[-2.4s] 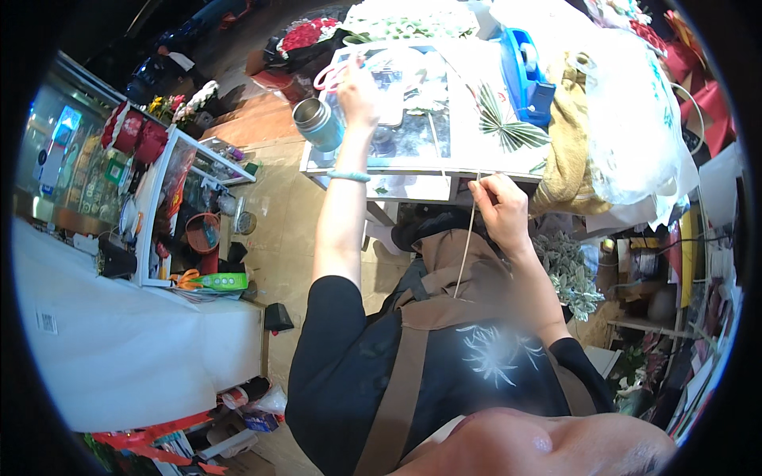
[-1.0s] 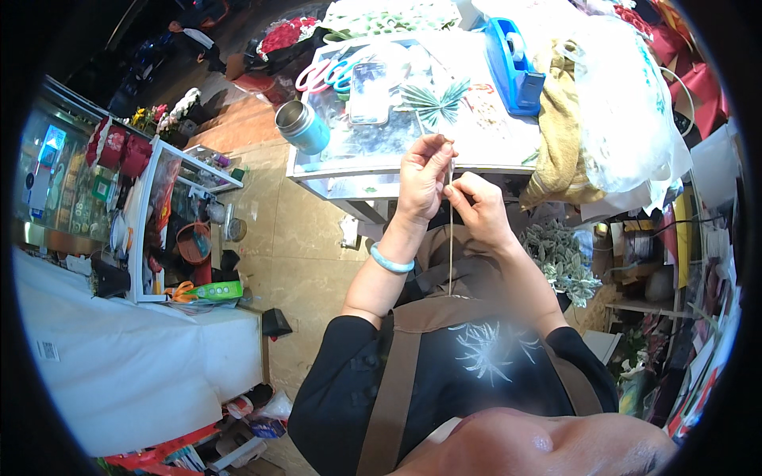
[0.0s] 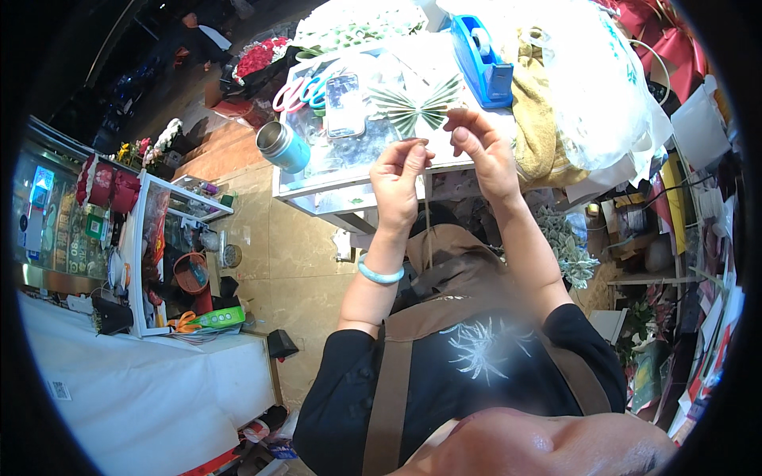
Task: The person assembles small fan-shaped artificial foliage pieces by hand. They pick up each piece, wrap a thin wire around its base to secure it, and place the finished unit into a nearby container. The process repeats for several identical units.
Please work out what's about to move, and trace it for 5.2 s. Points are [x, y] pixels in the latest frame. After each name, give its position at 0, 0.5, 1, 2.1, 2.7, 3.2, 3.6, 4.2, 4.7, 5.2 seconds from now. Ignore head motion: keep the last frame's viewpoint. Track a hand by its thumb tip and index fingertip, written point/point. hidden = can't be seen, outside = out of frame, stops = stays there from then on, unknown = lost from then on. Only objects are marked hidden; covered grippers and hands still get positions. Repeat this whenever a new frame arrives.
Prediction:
pleated green butterfly on a stick: [417, 108] [438, 134] [454, 157] [482, 191] [486, 195] [470, 179] [478, 181] [467, 183] [475, 180] [633, 185]
left hand: [422, 149]/[423, 142] [430, 147]/[434, 131] [449, 173]/[443, 143] [473, 202]/[477, 180] [481, 205]/[492, 193] [462, 192]/[470, 172] [471, 197]/[473, 175] [459, 200]/[457, 178] [468, 199]/[460, 166] [469, 213]/[467, 185]
right hand: [454, 133]/[449, 120] [462, 142]/[462, 138] [468, 164]/[469, 160] [537, 205]/[477, 120] [541, 224]/[478, 113] [531, 216]/[470, 118] [458, 214]/[456, 186] [451, 216]/[446, 206] [463, 207]/[458, 195] [605, 197]/[605, 191]

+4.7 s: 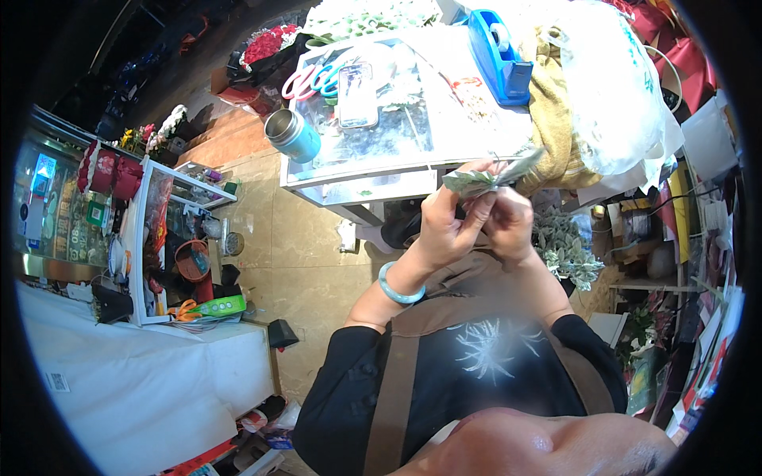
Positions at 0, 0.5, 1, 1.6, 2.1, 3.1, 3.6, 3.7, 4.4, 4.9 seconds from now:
pleated green butterfly on a stick: [493, 178] [645, 193] [632, 236] [575, 262] [571, 253] hidden hidden hidden hidden hidden
pleated green butterfly with wire: hidden hidden hidden hidden hidden [398, 98] [398, 98] [399, 98] [430, 151] [434, 161]
left hand: [487, 198]/[480, 164] [485, 212]/[483, 183] [477, 221]/[478, 199] [487, 231]/[492, 211] [504, 243]/[507, 226] [511, 244]/[521, 218] [512, 215]/[518, 198] [510, 218]/[514, 203] [429, 157]/[432, 134] [416, 158]/[416, 159]
right hand: [478, 205]/[474, 193] [617, 202]/[617, 197] [614, 245]/[615, 243] [555, 267]/[557, 266] [535, 253]/[537, 249] [436, 200]/[434, 182] [433, 109]/[433, 102] [436, 106]/[436, 102] [464, 182]/[456, 185] [463, 180]/[460, 172]

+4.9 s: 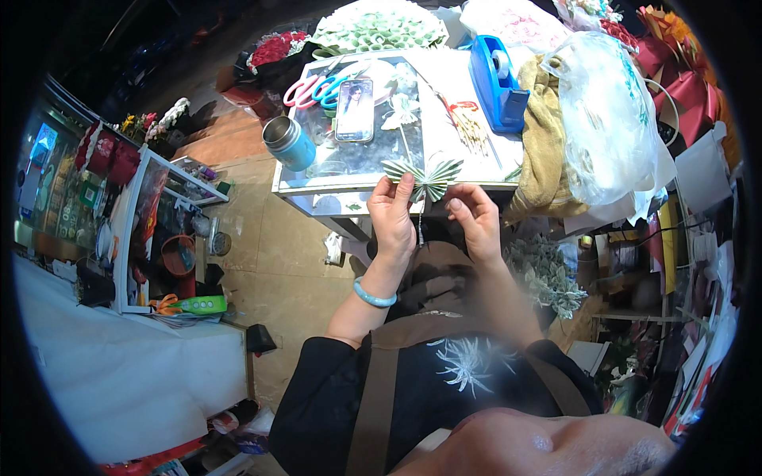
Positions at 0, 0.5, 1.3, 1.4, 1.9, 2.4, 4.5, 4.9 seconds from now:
pleated green butterfly with wire: [423, 181] [428, 176] [424, 179] [424, 180] [414, 178] [448, 206] [400, 173] [403, 170]
left hand: [406, 176]/[406, 178] [416, 182]/[426, 185] [421, 184]/[426, 192] [423, 186]/[427, 192] [415, 185]/[415, 177] [438, 207]/[447, 190] [400, 185]/[401, 178] [408, 189]/[418, 189]
right hand: [450, 202]/[448, 194] [447, 185]/[447, 184] [429, 193]/[427, 194] [430, 194]/[428, 196] [435, 204]/[433, 192] [489, 241]/[456, 144] [418, 220]/[413, 211] [422, 215]/[419, 212]

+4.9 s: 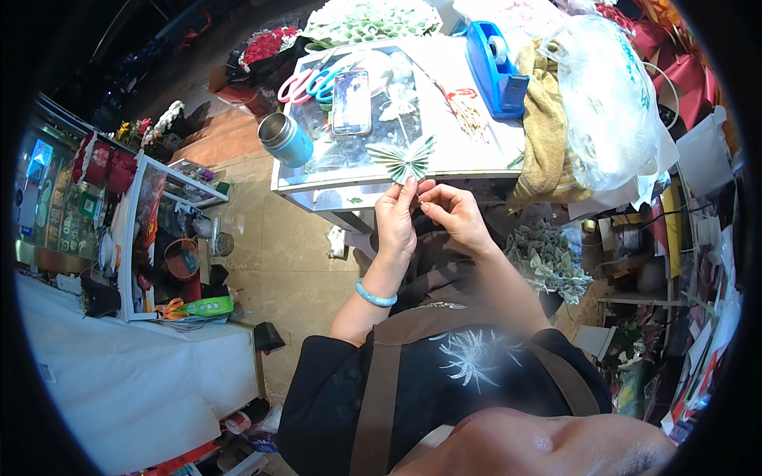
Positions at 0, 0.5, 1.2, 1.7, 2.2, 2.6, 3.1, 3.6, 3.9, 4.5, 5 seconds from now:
pleated green butterfly with wire: [404, 162] [392, 160] [386, 152] [396, 142] [373, 146] [381, 143] [369, 144] [389, 139] [391, 113] [426, 124] [412, 130]
thin wooden stick: hidden hidden hidden [490, 134] [496, 138] [495, 134] [544, 141] [497, 261] [473, 244] [449, 236] [430, 243]
left hand: [409, 180]/[419, 180] [398, 181]/[406, 179] [396, 172]/[406, 170] [413, 180]/[416, 175] [398, 180]/[399, 173] [405, 182]/[405, 176] [395, 182]/[395, 176] [410, 179]/[412, 174] [413, 162]/[415, 156] [433, 174]/[433, 165] [416, 179]/[417, 170]
right hand: [425, 206]/[421, 204] [421, 208]/[422, 203] [415, 207]/[413, 205] [424, 196]/[421, 193] [504, 151]/[512, 139] [511, 149]/[513, 143] [599, 179]/[597, 176] [520, 202]/[519, 190] [454, 195]/[454, 187] [439, 207]/[439, 198] [529, 82]/[530, 76]

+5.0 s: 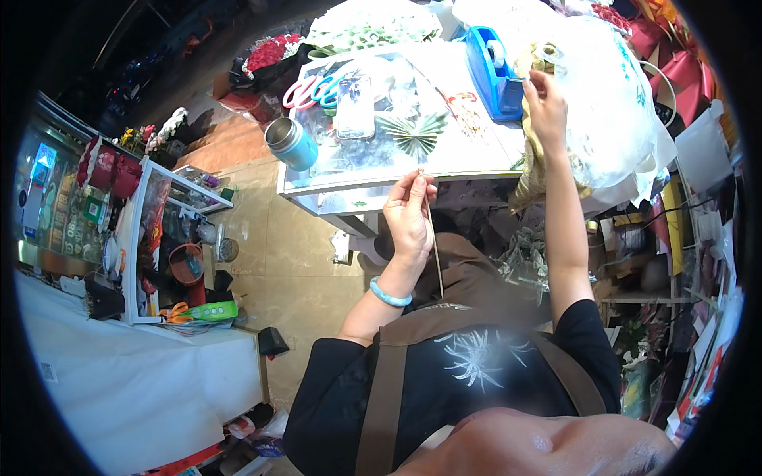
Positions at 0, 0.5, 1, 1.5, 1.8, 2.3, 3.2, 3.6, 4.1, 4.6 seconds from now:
pleated green butterfly with wire: [414, 133] [440, 146] [435, 142] [427, 137] [427, 130] [452, 138] [467, 146] [462, 146] [478, 162] [485, 159]
piece of clear tape: hidden [506, 68] [519, 86] [519, 110] [469, 168] [447, 175] [457, 184] [454, 185] hidden hidden
left hand: [419, 180]/[419, 171] [435, 190]/[435, 180] [432, 185]/[432, 177] [425, 182]/[427, 174] [425, 178]/[427, 170] [440, 186]/[441, 174] [448, 189]/[455, 181] [447, 189]/[453, 180] [450, 189]/[461, 181] [454, 192]/[460, 189]
right hand: [526, 84]/[528, 78] [505, 53]/[509, 49] [528, 89]/[529, 80] [522, 117]/[518, 116] [475, 168]/[471, 166] [446, 183]/[445, 186] [461, 190]/[452, 178] [459, 189]/[454, 180] [462, 191]/[460, 184] [467, 191]/[464, 182]

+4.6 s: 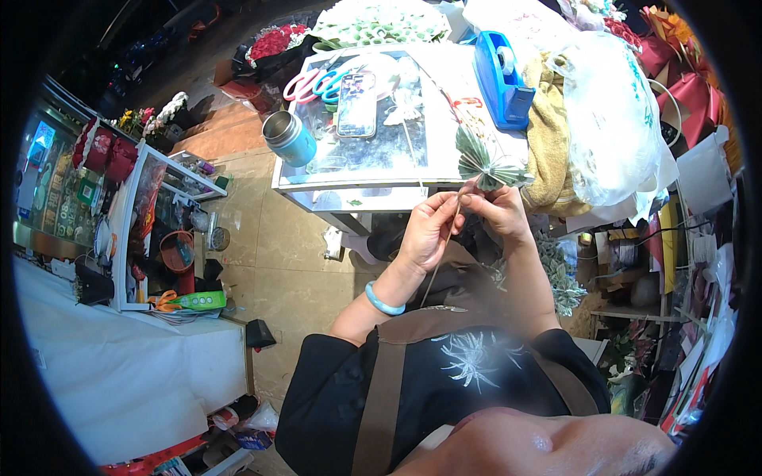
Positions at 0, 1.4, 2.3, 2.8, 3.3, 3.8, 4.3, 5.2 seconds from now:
pleated green butterfly with wire: [487, 168] [487, 160] [489, 156] [482, 147] [486, 156] [464, 159] [458, 163] [444, 151]
thin wooden stick: [442, 252] [438, 256] [440, 251] [436, 251] [433, 251] [436, 243] [427, 247] [448, 240]
left hand: [453, 200]/[459, 197] [466, 216]/[473, 230] [464, 205]/[470, 210] [461, 207]/[465, 207] [461, 205]/[459, 203] [445, 212]/[443, 206] [431, 219]/[433, 210] [437, 197]/[449, 205]
right hand: [466, 200]/[464, 190] [475, 211]/[467, 208] [472, 198]/[469, 199] [468, 199]/[463, 195] [467, 198]/[465, 199] [453, 204]/[452, 204] [446, 208]/[447, 210] [450, 201]/[452, 199]

